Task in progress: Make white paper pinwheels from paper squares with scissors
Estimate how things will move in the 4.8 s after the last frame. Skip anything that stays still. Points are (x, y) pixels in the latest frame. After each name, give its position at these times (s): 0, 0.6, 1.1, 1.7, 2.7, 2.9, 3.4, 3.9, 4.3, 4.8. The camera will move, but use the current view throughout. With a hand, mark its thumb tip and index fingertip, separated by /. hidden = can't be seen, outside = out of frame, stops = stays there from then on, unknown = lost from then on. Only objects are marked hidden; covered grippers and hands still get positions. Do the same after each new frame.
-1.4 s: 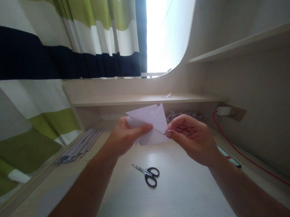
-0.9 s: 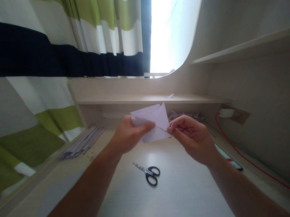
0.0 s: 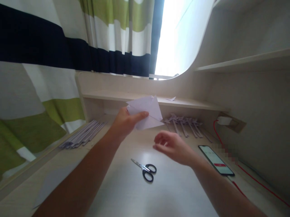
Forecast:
white paper square with diagonal cuts: (146, 113) (140, 109) (140, 108) (139, 106) (138, 106) (138, 106) (137, 105) (145, 116) (148, 118) (149, 120)
black-handled scissors: (145, 169) (150, 169) (159, 143) (178, 138) (176, 136) (176, 136) (169, 138) (155, 163) stops
left hand: (151, 113)/(148, 109) (145, 108)/(143, 102) (146, 107)/(145, 102) (144, 104)/(143, 99) (144, 105)/(142, 99) (144, 104)/(142, 99) (144, 105)/(141, 98) (151, 116)/(148, 111) (153, 119)/(150, 115) (154, 121)/(152, 117)
right hand: (154, 148)/(156, 146) (158, 173)/(157, 171) (158, 150)/(166, 150) (168, 147)/(178, 142) (167, 147)/(179, 143) (168, 147)/(180, 143) (165, 148)/(174, 144) (156, 169)/(159, 165) (155, 166)/(156, 163) (167, 135)/(162, 125)

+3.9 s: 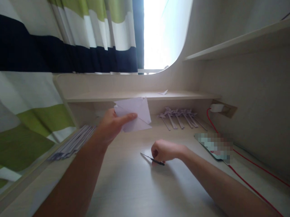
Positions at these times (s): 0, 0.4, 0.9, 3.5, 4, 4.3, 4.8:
white paper square with diagonal cuts: (134, 115) (138, 116) (139, 118) (79, 171) outside hidden hidden
small wooden toothpick: hidden hidden hidden (112, 163) (123, 198) outside hidden
left hand: (139, 114)/(137, 109) (143, 117)/(140, 112) (144, 118)/(142, 114) (84, 168)/(84, 162) outside/(129, 211) unknown
right hand: (154, 166)/(157, 162) (153, 163)/(154, 160) (159, 132)/(154, 121) (110, 166)/(113, 163) (159, 178)/(154, 182) unknown

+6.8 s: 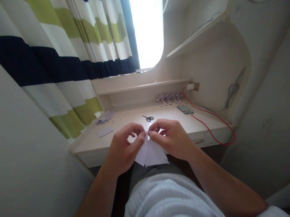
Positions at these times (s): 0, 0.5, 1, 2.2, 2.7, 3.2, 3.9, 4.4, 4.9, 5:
white paper square with diagonal cuts: (150, 151) (152, 156) (152, 154) (154, 160) (152, 158) (148, 152) (149, 157) (149, 158) (148, 160) (148, 160)
left hand: (144, 133)/(145, 136) (145, 137)/(146, 140) (149, 136)/(147, 139) (150, 138)/(148, 144) (147, 136)/(145, 140) (144, 134)/(143, 136) (149, 136)/(147, 139) (148, 137)/(147, 139) (145, 139)/(143, 137) (145, 141)/(142, 138)
right hand: (150, 133)/(147, 136) (151, 135)/(148, 139) (151, 137)/(149, 140) (152, 137)/(152, 142) (156, 132)/(150, 134) (160, 127)/(158, 125) (149, 138)/(147, 139) (150, 139)/(147, 139) stops

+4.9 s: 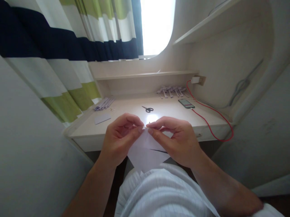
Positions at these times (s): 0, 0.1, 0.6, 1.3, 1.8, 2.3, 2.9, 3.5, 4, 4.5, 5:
left hand: (145, 128)/(142, 125) (145, 129)/(142, 126) (145, 131)/(140, 128) (142, 134)/(138, 129) (143, 134)/(140, 129) (144, 132)/(141, 128) (143, 132)/(141, 128) (143, 128)/(145, 126) (141, 128)/(143, 127) (142, 129)/(144, 127) (143, 129)/(145, 126)

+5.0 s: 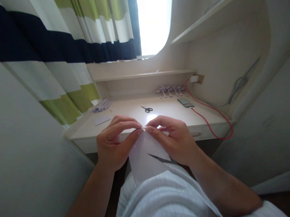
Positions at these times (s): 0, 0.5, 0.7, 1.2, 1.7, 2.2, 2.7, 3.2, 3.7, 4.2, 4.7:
white paper square with diagonal cuts: (146, 154) (144, 154) (144, 154) (146, 151) (149, 149) (152, 149) (149, 136) (148, 138) (147, 137) (146, 138) (147, 136)
small wooden toothpick: hidden hidden hidden hidden hidden hidden (154, 122) (152, 126) (147, 129) (147, 127) (148, 127)
left hand: (142, 130)/(143, 127) (143, 129)/(144, 126) (142, 128)/(141, 126) (138, 129)/(141, 130) (139, 132)/(143, 133) (142, 133)/(145, 134) (138, 129)/(136, 125) (140, 129)/(141, 125) (140, 130)/(143, 128) (140, 130)/(139, 126) (143, 125)/(143, 121)
right hand: (146, 128)/(145, 131) (145, 127)/(144, 131) (145, 128)/(145, 131) (146, 130)/(146, 131) (146, 132)/(145, 134) (145, 135)/(146, 136) (154, 121)/(155, 124) (153, 125)/(154, 126) (149, 129)/(150, 131) (149, 128)/(149, 130) (151, 129)/(151, 131)

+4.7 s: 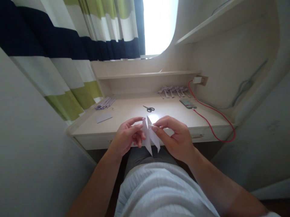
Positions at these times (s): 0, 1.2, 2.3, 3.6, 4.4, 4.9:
small wooden toothpick: (151, 125) (148, 133) hidden hidden hidden hidden
left hand: (146, 124)/(145, 120) (145, 137)/(145, 131) (144, 137)/(149, 134) (147, 139)/(150, 137) (144, 141)/(147, 140) (142, 139)/(144, 138)
right hand: (154, 128)/(154, 130) (152, 135)/(152, 136) (152, 137)/(152, 139) (151, 138)/(152, 142) (149, 138)/(150, 144) (149, 139)/(151, 145)

